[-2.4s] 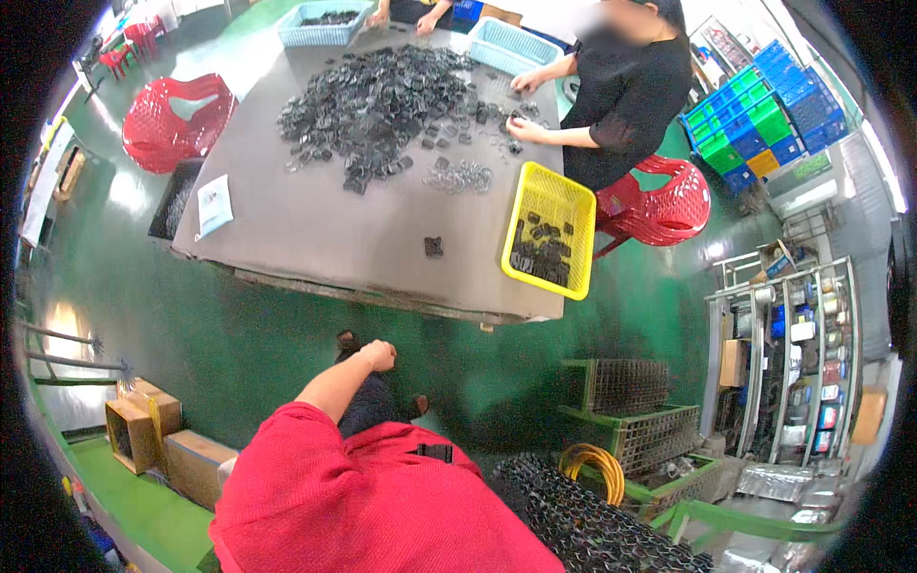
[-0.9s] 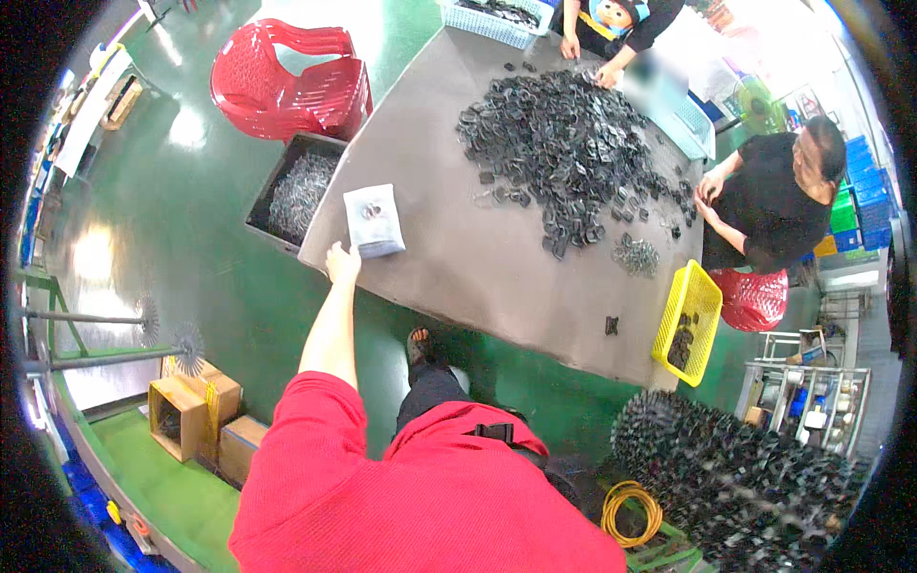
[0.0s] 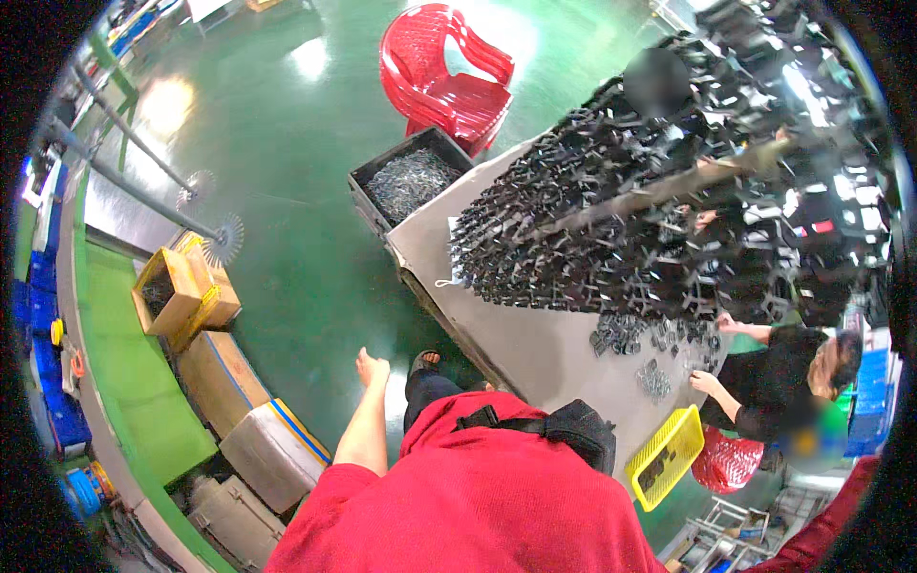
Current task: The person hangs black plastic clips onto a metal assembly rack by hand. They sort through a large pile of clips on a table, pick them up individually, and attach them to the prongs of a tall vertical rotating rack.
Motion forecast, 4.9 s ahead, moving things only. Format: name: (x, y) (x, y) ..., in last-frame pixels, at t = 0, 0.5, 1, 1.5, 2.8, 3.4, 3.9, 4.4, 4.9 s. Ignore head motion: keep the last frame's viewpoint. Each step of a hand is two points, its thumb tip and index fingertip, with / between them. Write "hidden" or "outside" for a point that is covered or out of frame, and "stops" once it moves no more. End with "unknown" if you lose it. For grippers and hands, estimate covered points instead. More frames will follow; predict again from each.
tall metal rack of black clips: (666, 193) (599, 113) (607, 73) (754, 143) (835, 166) (832, 172) (840, 177) (830, 149) (823, 154)
left hand: (380, 358)/(361, 347) (376, 364)/(358, 352) (339, 157)/(319, 118) unknown
right hand: (791, 454)/(782, 444) (844, 238)/(829, 226) unknown

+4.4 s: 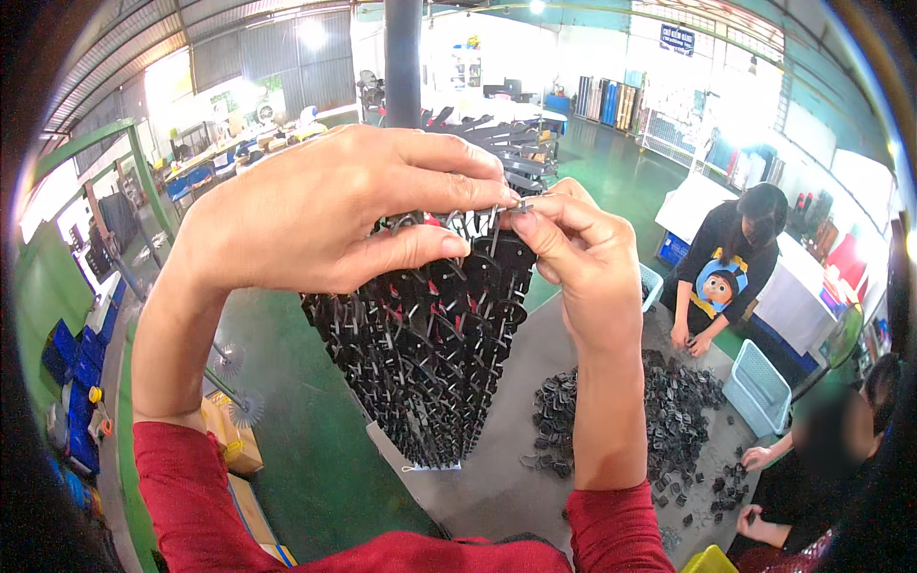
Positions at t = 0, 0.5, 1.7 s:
tall metal rack of black clips: (427, 315) (429, 324) (447, 314)
left hand: (445, 249)/(498, 193) (463, 239)/(521, 166) (462, 241)/(529, 195)
right hand: (515, 219)/(508, 212) (509, 227)/(511, 211) (576, 212)/(555, 220)

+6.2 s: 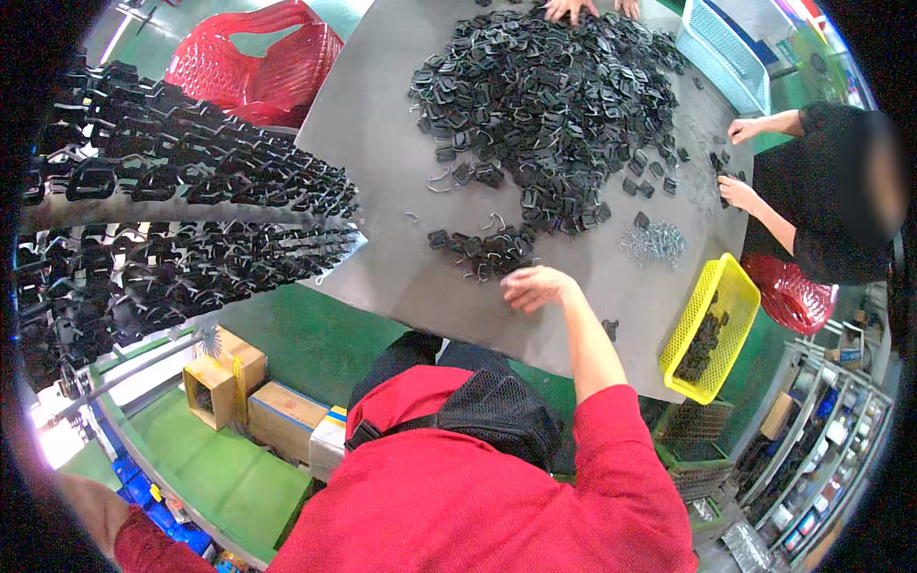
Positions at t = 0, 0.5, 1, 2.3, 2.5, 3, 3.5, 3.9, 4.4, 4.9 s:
small bunch of black clips and hooks: (487, 251) (456, 243) hidden hidden hidden hidden hidden hidden hidden hidden
right hand: (510, 276)/(504, 278) (465, 265)/(458, 265) (473, 100)/(468, 91) unknown

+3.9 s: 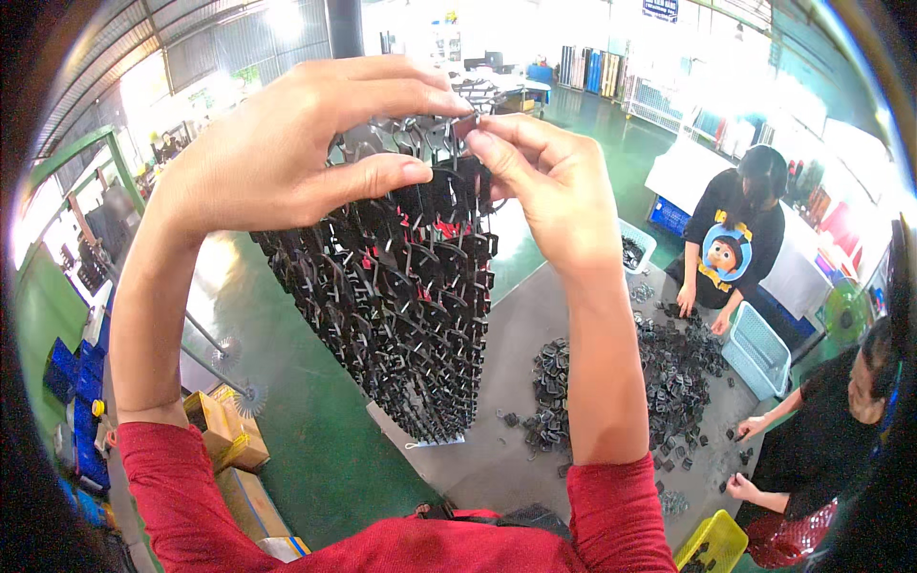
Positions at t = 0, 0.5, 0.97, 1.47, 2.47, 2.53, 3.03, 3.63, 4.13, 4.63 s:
tall metal rack of black clips: (394, 265) (402, 257) (401, 262) (401, 268) (427, 256) (422, 258) (399, 281) (377, 275) (378, 269) (394, 271)
chain of black clips on hooks: (486, 236) (482, 239) (488, 246) (496, 251) (564, 289) (570, 294) (624, 332) hidden hidden hidden
chain of black clips on hooks: hidden hidden hidden hidden hidden hidden hidden (475, 234) (485, 249) (496, 247)
left hand: (409, 182)/(459, 103) (405, 200)/(446, 121) unknown
right hand: (475, 141)/(467, 136) (493, 129)/(470, 156) (490, 136)/(465, 148) (509, 141)/(496, 136) (631, 172)/(615, 165) (650, 180)/(635, 173) (658, 290)/(662, 279) (475, 152)/(466, 143) (494, 144)/(483, 135) (519, 150)/(478, 155)

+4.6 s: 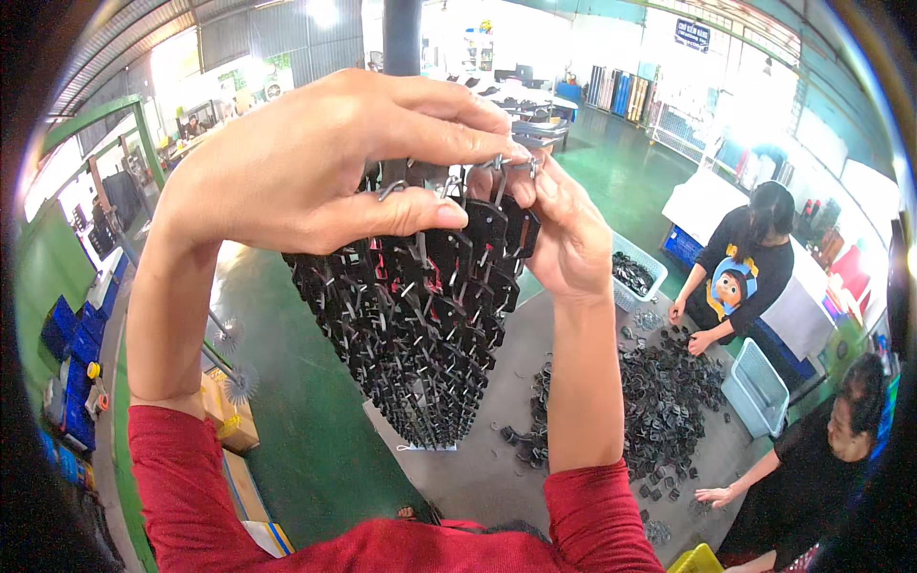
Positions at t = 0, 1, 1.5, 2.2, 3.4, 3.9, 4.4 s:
tall metal rack of black clips: (418, 279) (444, 287) (431, 306) (435, 269) (395, 274) (392, 277) (381, 273)
chain of black clips on hooks: (519, 265) (551, 298) (549, 372) hidden hidden hidden hidden
chain of black clips on hooks: hidden hidden hidden (517, 238) (615, 360) hidden hidden
left hand: (437, 231)/(507, 153) (496, 219)/(544, 131) (483, 188)/(516, 109) (450, 212)/(512, 107) (444, 205)/(496, 110) (405, 224)/(469, 119) (395, 240)/(457, 149)
right hand: (552, 173)/(510, 173) (603, 174)/(573, 192) (661, 240)/(650, 245) (557, 163)/(510, 162) (681, 267)/(677, 273) (577, 234)/(552, 229) (514, 161)/(440, 170)

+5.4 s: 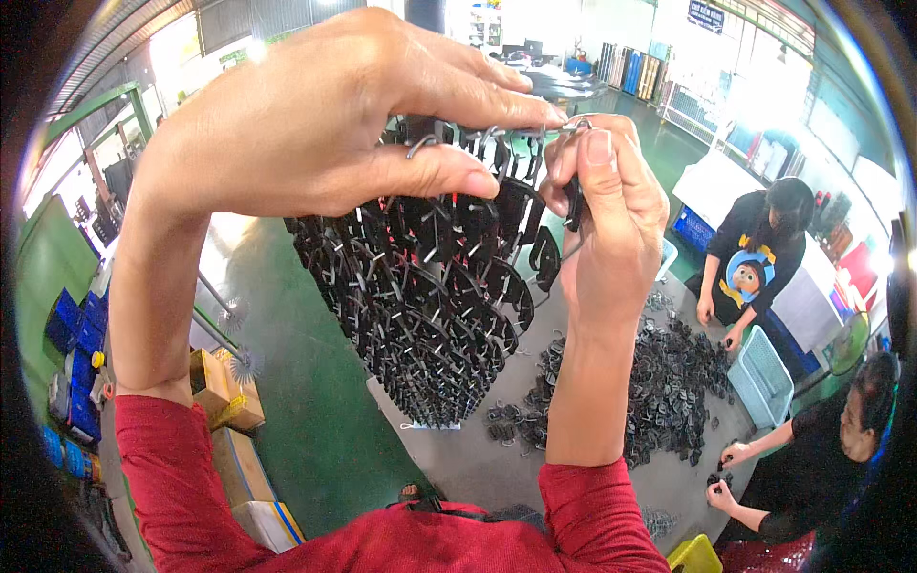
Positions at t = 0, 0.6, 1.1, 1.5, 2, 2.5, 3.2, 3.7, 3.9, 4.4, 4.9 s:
tall metal rack of black clips: (423, 251) (441, 256) (454, 261) (434, 267) (447, 253) (429, 258) (417, 250) (411, 250) (446, 232) (422, 254) (419, 254)
chain of black clips on hooks: (546, 258) (562, 263) (570, 249) (561, 275) (566, 271) (545, 251) (532, 237) (527, 249) (588, 291) hidden hidden
left hand: (466, 198)/(549, 115) (501, 204)/(569, 117) (467, 207)/(564, 129) (469, 227)/(556, 146) (491, 216)/(565, 132) (435, 220)/(531, 139) (437, 208)/(510, 134) (447, 215)/(510, 139) (451, 174)/(511, 101) (478, 207)/(524, 72) (432, 195)/(503, 105)
right hand: (596, 130)/(557, 153) (616, 136)/(582, 153) (614, 148)/(560, 166) (613, 158)/(573, 178) (619, 148)/(590, 177) (567, 153)/(524, 169) (544, 160)/(528, 149) (598, 165)/(577, 147) (667, 195)/(647, 188) (679, 286)/(680, 271) (537, 145)/(525, 127)

